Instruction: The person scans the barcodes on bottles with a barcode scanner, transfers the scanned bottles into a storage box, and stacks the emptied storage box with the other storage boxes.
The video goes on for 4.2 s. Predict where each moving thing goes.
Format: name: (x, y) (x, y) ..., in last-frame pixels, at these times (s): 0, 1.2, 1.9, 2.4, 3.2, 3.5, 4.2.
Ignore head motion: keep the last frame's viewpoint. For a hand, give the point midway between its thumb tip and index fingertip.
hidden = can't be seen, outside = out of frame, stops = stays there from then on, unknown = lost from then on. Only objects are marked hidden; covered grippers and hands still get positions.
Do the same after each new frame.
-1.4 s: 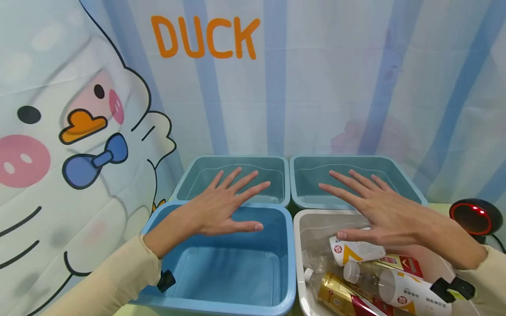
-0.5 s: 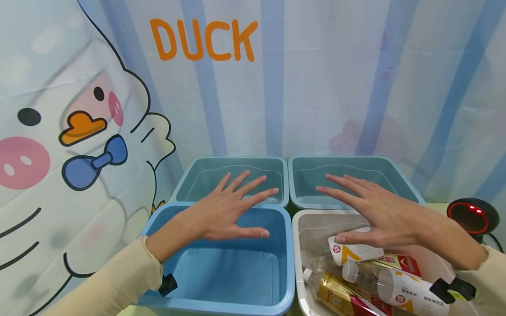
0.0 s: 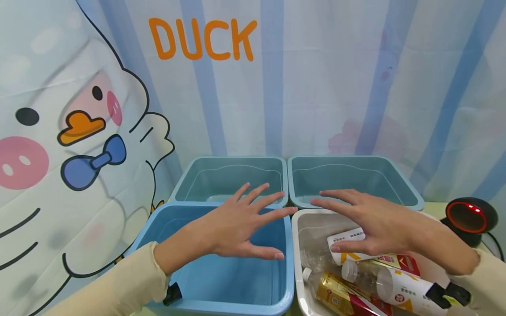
clear bottle with white and yellow label: (342, 248) (342, 248) (342, 248) (341, 250) (342, 255) (349, 242) (356, 230)
left hand: (286, 224) (312, 292) (307, 309) stops
right hand: (315, 217) (312, 246) (309, 252) (312, 251) (315, 247) (318, 231) (331, 220)

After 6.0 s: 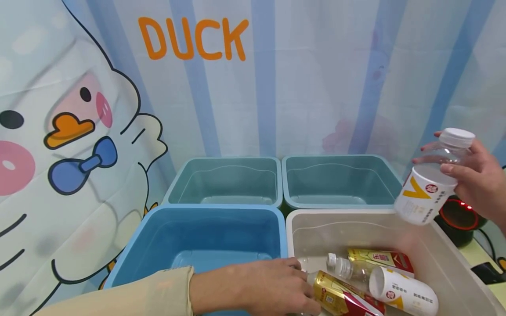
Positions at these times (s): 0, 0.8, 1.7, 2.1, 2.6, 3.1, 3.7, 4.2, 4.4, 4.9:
clear bottle with white and yellow label: (432, 178) (471, 185) (477, 195) (475, 202) (470, 208) (465, 211) (468, 207) (453, 193) (444, 186) (411, 171)
right hand: (419, 151) (440, 157) (446, 166) (444, 173) (441, 178) (441, 180) (439, 175) (420, 162) (408, 160) (373, 160)

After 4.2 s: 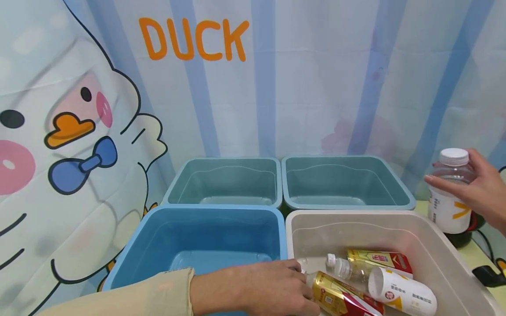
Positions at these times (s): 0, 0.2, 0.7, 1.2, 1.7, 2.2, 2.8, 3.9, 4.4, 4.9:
clear bottle with white and yellow label: (451, 193) (442, 186) (409, 171) (363, 175) (349, 174) (346, 176) (332, 199) stops
right hand: (418, 163) (407, 161) (372, 161) (334, 171) (313, 173) (310, 176) (307, 171) (312, 208) (322, 234) (331, 256)

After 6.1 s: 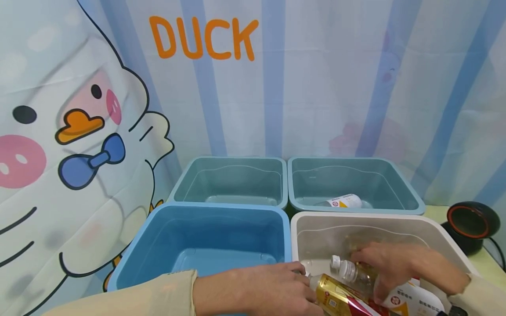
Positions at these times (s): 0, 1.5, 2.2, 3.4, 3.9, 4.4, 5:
clear bottle with white and yellow label: (391, 290) (376, 243) (388, 237) (419, 197) (433, 192) (447, 187) (457, 184)
right hand: (351, 274) (345, 224) (356, 209) (397, 166) (406, 161) (416, 157) (431, 154)

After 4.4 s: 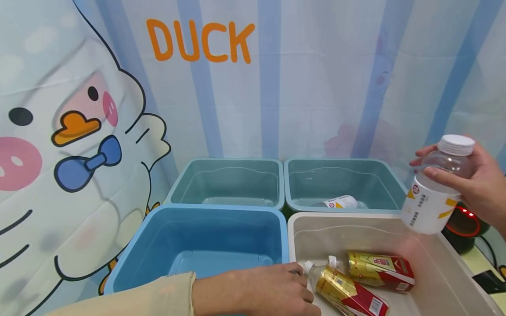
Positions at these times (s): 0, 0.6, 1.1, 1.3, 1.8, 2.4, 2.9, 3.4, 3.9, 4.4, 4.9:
clear bottle with white and yellow label: (437, 185) (447, 182) (454, 183) (459, 183) (469, 187) (471, 197) (470, 207) (470, 213) stops
right hand: (408, 157) (423, 154) (428, 155) (432, 154) (440, 160) (442, 171) (442, 181) (442, 185) (440, 190) (440, 191) (441, 184)

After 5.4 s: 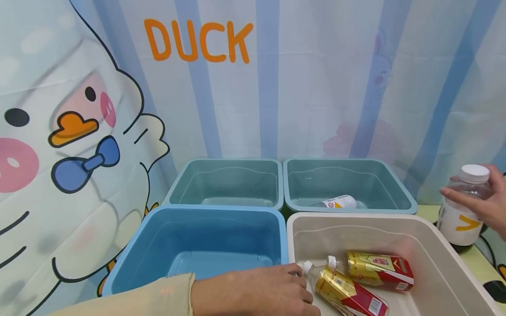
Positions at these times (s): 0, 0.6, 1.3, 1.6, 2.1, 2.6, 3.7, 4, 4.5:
clear bottle with white and yellow label: (465, 206) (458, 195) (438, 180) (418, 176) (392, 174) (365, 171) (341, 181) (341, 182) (325, 201)
right hand: (433, 175) (425, 168) (403, 162) (383, 162) (359, 162) (333, 169) (304, 182) (304, 183) (303, 177)

